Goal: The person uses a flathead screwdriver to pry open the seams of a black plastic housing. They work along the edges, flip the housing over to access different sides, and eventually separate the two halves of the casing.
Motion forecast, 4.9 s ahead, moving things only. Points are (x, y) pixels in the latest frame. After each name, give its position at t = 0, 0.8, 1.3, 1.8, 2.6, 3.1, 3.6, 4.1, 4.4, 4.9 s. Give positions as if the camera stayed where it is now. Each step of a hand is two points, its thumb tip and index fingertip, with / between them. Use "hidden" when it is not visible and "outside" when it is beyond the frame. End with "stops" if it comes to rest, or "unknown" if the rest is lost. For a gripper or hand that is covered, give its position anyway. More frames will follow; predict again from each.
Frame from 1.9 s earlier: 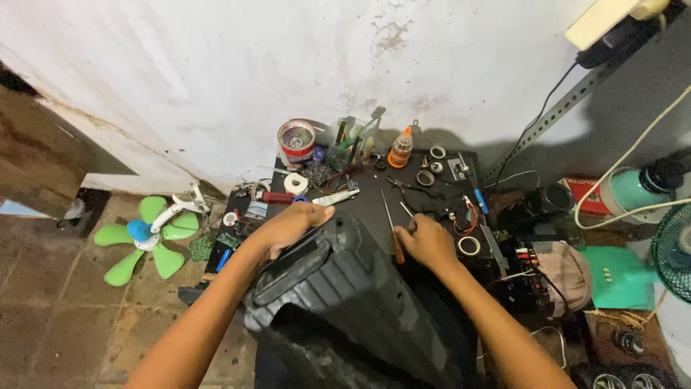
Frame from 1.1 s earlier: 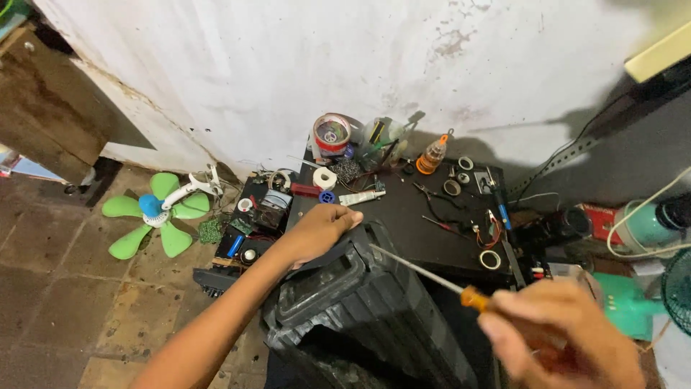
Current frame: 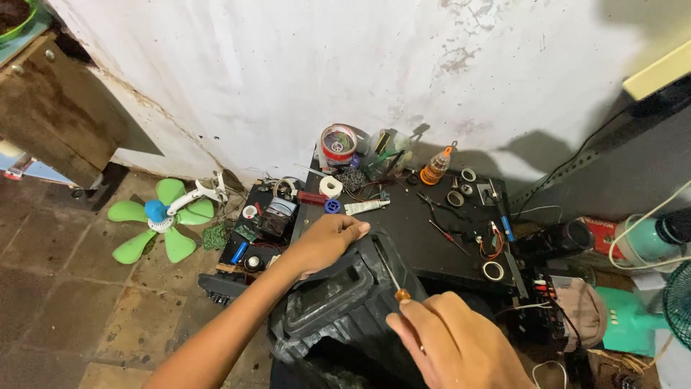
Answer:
black plastic housing: (362, 316) (357, 319) (357, 317) (399, 305) (436, 309) (430, 304) (434, 300) (430, 296) (428, 302) (425, 309)
orange-handled screwdriver: (398, 289) (403, 292) (400, 300) (404, 347) outside outside outside (414, 373) (412, 377) (403, 374)
left hand: (368, 222)/(366, 236) (370, 224)/(369, 241) (360, 223)/(361, 236) (329, 233)/(335, 249) (318, 269)/(324, 299) (336, 282)/(344, 291) (345, 269)/(345, 293) (336, 265)/(332, 293) (337, 276)/(333, 301) (355, 302)/(348, 300)
right hand: (394, 319)/(406, 313) (393, 321)/(413, 310) (392, 336)/(409, 316) (404, 381)/(423, 373) outside outside outside outside/(420, 378) outside outside/(406, 379)

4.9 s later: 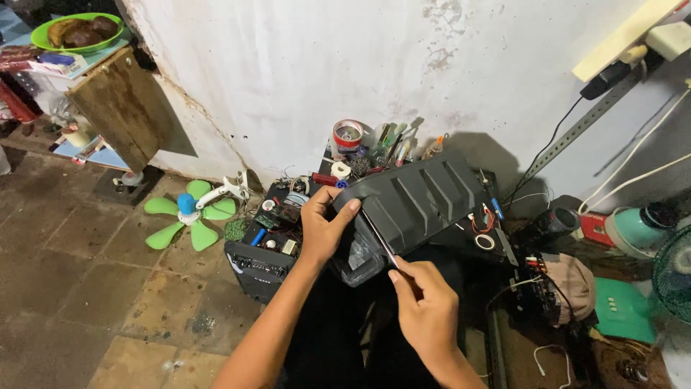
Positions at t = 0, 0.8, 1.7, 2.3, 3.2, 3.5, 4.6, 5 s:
orange-handled screwdriver: (392, 258) (398, 263) (398, 264) (399, 270) (402, 272) (398, 271) stops
left hand: (355, 200)/(350, 206) (344, 201)/(352, 202) (344, 204)/(351, 209) (344, 203)/(349, 212) (353, 207)/(350, 215) (352, 208)/(350, 215) (386, 174)/(395, 200) (396, 196)/(363, 203)
right hand: (394, 274)/(394, 263) (394, 279)/(402, 274) (402, 277)/(407, 282) (393, 282)/(404, 285) (399, 284)/(410, 283) (409, 273)/(396, 283) (399, 284)/(403, 276) (400, 283)/(400, 284)

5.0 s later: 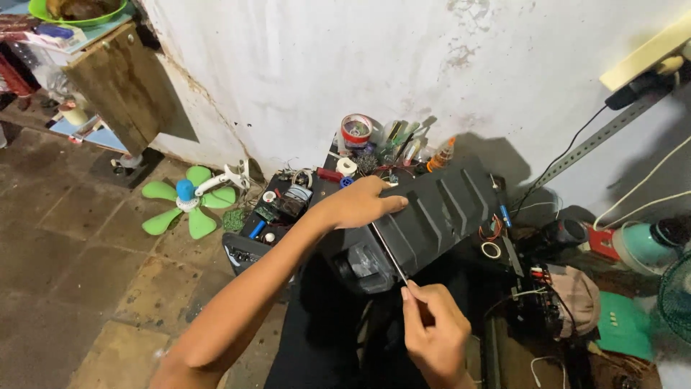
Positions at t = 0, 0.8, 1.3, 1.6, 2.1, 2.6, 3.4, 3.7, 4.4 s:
black plastic housing: (421, 221) (418, 217) (422, 214) (423, 211) (427, 203) (425, 209) stops
left hand: (408, 200)/(373, 205) (405, 198)/(369, 203) (400, 174)/(389, 198) (377, 202)/(375, 204) (367, 194)/(343, 217) (371, 188)/(347, 214) stops
right hand: (407, 293)/(407, 294) (409, 283)/(408, 283) (411, 289)/(413, 281) (418, 286)/(420, 278) (413, 283)/(406, 280) (410, 282)/(411, 278) (413, 283)/(409, 278) (406, 292)/(416, 289) (405, 289)/(411, 281)

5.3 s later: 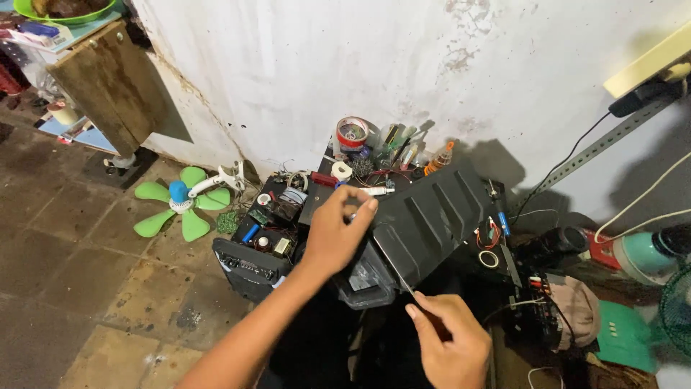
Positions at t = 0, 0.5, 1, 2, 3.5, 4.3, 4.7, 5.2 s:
left hand: (373, 202)/(370, 205) (400, 205)/(365, 213) (400, 206)/(365, 216) (377, 226)/(366, 224) (384, 205)/(351, 230) (384, 207)/(352, 231) (385, 204)/(354, 226) (432, 209)/(429, 209)
right hand: (412, 308)/(413, 298) (407, 306)/(404, 302) (411, 308)/(413, 302) (418, 313)/(413, 302) (413, 307)/(412, 302) (411, 309)/(411, 307) (409, 310)/(413, 306) (427, 304)/(427, 296)

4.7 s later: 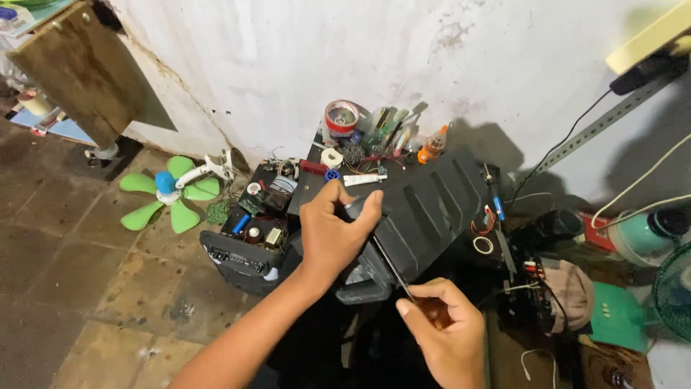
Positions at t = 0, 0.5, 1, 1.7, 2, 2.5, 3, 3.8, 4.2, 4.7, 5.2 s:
black plastic housing: (423, 218) (421, 220) (414, 216) (419, 215) (418, 214) (419, 222) (397, 249) (442, 177) (461, 163) (445, 167) (435, 173)
orange-handled screwdriver: (406, 289) (412, 275) (407, 277) (407, 276) (413, 276) (426, 306) (455, 371) (560, 315) (573, 247) (578, 234) (577, 207)
left hand: (374, 194)/(341, 218) (424, 197)/(422, 196) (403, 193)/(409, 195) (409, 189)/(410, 191) (411, 186)/(414, 197) (387, 261)/(380, 261) (392, 341)/(356, 333) (385, 296)/(372, 310) (404, 279)/(388, 294) (413, 282)/(399, 305) (407, 283)/(392, 297)
right hand: (402, 301)/(406, 297) (420, 296)/(419, 289) (417, 290)/(411, 285) (410, 289)/(414, 287) (421, 285)/(414, 284) (433, 321)/(422, 318) (462, 376)/(455, 383) (514, 302)/(510, 278) (512, 235)/(557, 207) (526, 220)/(547, 172) (512, 214)/(546, 158)

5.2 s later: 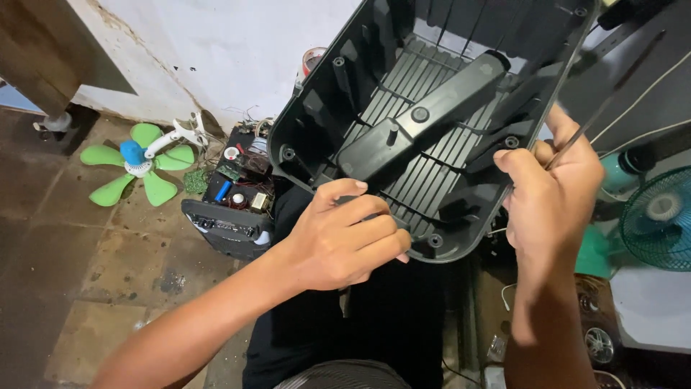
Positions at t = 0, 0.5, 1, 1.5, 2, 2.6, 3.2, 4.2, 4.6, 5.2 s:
black plastic housing: (430, 113) (447, 105) (445, 101) (432, 98) (424, 98) (423, 109) (405, 128) (379, 190) (371, 167) (372, 159)
orange-handled screwdriver: (572, 140) (593, 151) (573, 151) (568, 158) (561, 159) (552, 149) (513, 147) (348, 110) (406, 177) (362, 225)
left hand: (407, 230)/(391, 245) (368, 232)/(379, 249) (366, 239)/(376, 249) (368, 236)/(370, 254) (369, 236)/(369, 255) (366, 241)/(370, 258) (376, 241)/(374, 259) (319, 221)/(311, 191) (296, 173)/(298, 150) (301, 171)/(299, 149)
right hand: (507, 153)/(542, 92) (514, 155)/(589, 83) (509, 162)/(567, 78) (501, 165)/(564, 88) (497, 164)/(560, 96) (491, 162)/(544, 87) (476, 169)/(489, 99) (365, 128)/(368, 126) (427, 220)/(412, 177) (375, 257)/(368, 225)

